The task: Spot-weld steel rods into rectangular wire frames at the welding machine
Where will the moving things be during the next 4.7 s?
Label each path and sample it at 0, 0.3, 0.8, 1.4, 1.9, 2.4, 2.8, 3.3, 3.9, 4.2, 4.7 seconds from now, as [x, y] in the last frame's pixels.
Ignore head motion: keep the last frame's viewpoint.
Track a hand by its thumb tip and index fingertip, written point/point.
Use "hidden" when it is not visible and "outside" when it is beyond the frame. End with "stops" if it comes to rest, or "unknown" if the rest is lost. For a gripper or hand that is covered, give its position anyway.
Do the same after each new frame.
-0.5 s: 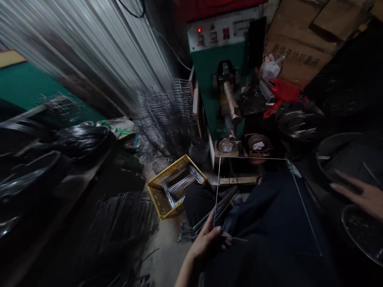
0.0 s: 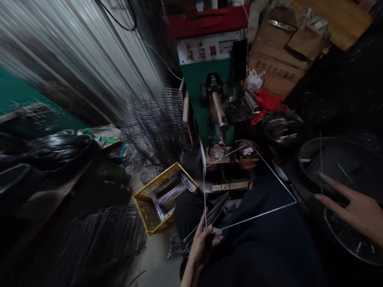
rectangular wire frame: [245, 185] [245, 193] [252, 195] [244, 186] [243, 184] [241, 183] [242, 180] [227, 147] [216, 130] stops
straight steel rod: [321, 163] [277, 169] [232, 196] [239, 187] [238, 184] [237, 183] [238, 182] [226, 148] [215, 130] stops
left hand: [213, 226]/[205, 213] [213, 226]/[205, 213] [219, 225]/[209, 212] [210, 222]/[203, 207] [208, 224]/[200, 208] [208, 222]/[200, 205] [210, 221]/[201, 204] [205, 174]/[196, 164] [198, 150]/[190, 146] stops
right hand: [320, 197]/[324, 176] [286, 213]/[280, 187] [248, 232]/[237, 207] [253, 227]/[242, 203] [254, 225]/[240, 201] [253, 221]/[240, 199] [252, 221]/[240, 197] [236, 174]/[233, 158] [230, 145]/[230, 136] [229, 142]/[229, 135] [241, 129]/[243, 126]

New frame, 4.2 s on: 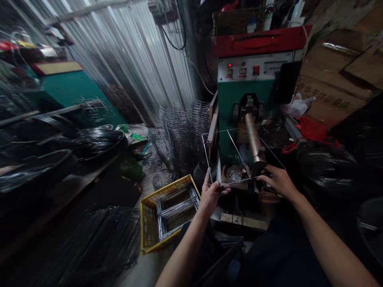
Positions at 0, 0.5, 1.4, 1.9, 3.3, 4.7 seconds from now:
rectangular wire frame: [241, 157] [242, 158] [266, 232] hidden [258, 200] [244, 188]
left hand: [220, 181]/[208, 171] [221, 182]/[211, 170] [196, 196]/[208, 195] unknown
right hand: [259, 176]/[259, 167] [276, 163]/[279, 158] outside/[338, 286] outside [260, 206]/[260, 210] [252, 184]/[254, 188]

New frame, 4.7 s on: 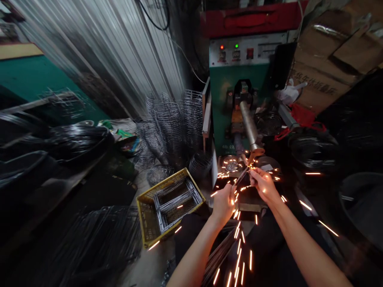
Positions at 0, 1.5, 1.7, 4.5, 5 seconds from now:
rectangular wire frame: [243, 175] [173, 189] [142, 202] hidden hidden
rectangular wire frame: hidden hidden hidden [245, 236] [259, 244]
left hand: [234, 188]/[234, 198] [162, 207]/[165, 214] [141, 211]/[148, 211] outside/[181, 266] outside/[201, 256]
right hand: [250, 171]/[251, 175] [260, 284]/[254, 271] [261, 281]/[256, 267] unknown

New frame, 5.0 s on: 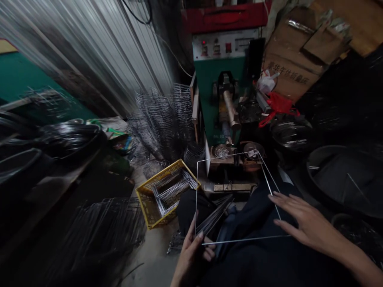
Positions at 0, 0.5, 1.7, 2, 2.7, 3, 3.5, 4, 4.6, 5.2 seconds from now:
rectangular wire frame: [238, 197] [243, 197] [250, 191] [249, 187] [249, 184] [238, 151] [230, 128] [225, 129] [224, 129] [233, 181]
straight steel rod: [271, 192] [251, 193] [244, 190] [243, 186] [243, 184] [235, 152] [226, 128] [222, 129] [220, 127] [229, 179]
left hand: [204, 230]/[196, 215] [208, 229]/[199, 216] [210, 223]/[202, 208] [211, 222]/[201, 207] [213, 219]/[204, 204] [212, 180]/[203, 169] [208, 148]/[201, 143] [205, 149]/[197, 145] [207, 149]/[197, 146] [193, 191]/[195, 184]
right hand: [278, 222]/[268, 198] [265, 232]/[253, 207] [256, 231]/[245, 207] [258, 229]/[246, 206] [255, 225]/[245, 203] [243, 182]/[239, 166] [239, 146]/[238, 138] [237, 144]/[236, 139] [236, 143]/[236, 137] [270, 190]/[267, 189]

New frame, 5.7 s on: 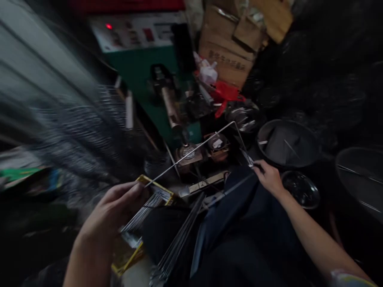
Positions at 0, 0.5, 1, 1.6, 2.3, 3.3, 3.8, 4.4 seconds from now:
rectangular wire frame: [200, 171] [212, 157] [206, 162] [196, 159] [188, 152] [183, 154] [181, 155] [187, 146]
straight steel rod: [206, 174] [220, 163] [211, 166] hidden hidden hidden hidden hidden
left hand: [144, 187]/[147, 189] [191, 173]/[191, 178] [190, 176]/[192, 183] [183, 181]/[187, 187] [179, 175]/[183, 181] [175, 173]/[180, 180] [174, 172]/[179, 178] [176, 165]/[181, 170]
right hand: [259, 169]/[258, 166] [292, 184]/[292, 187] [291, 165]/[289, 167] [198, 160]/[199, 165] [190, 155]/[193, 158] [186, 153]/[190, 155] [185, 151]/[189, 154] [189, 146]/[194, 151]

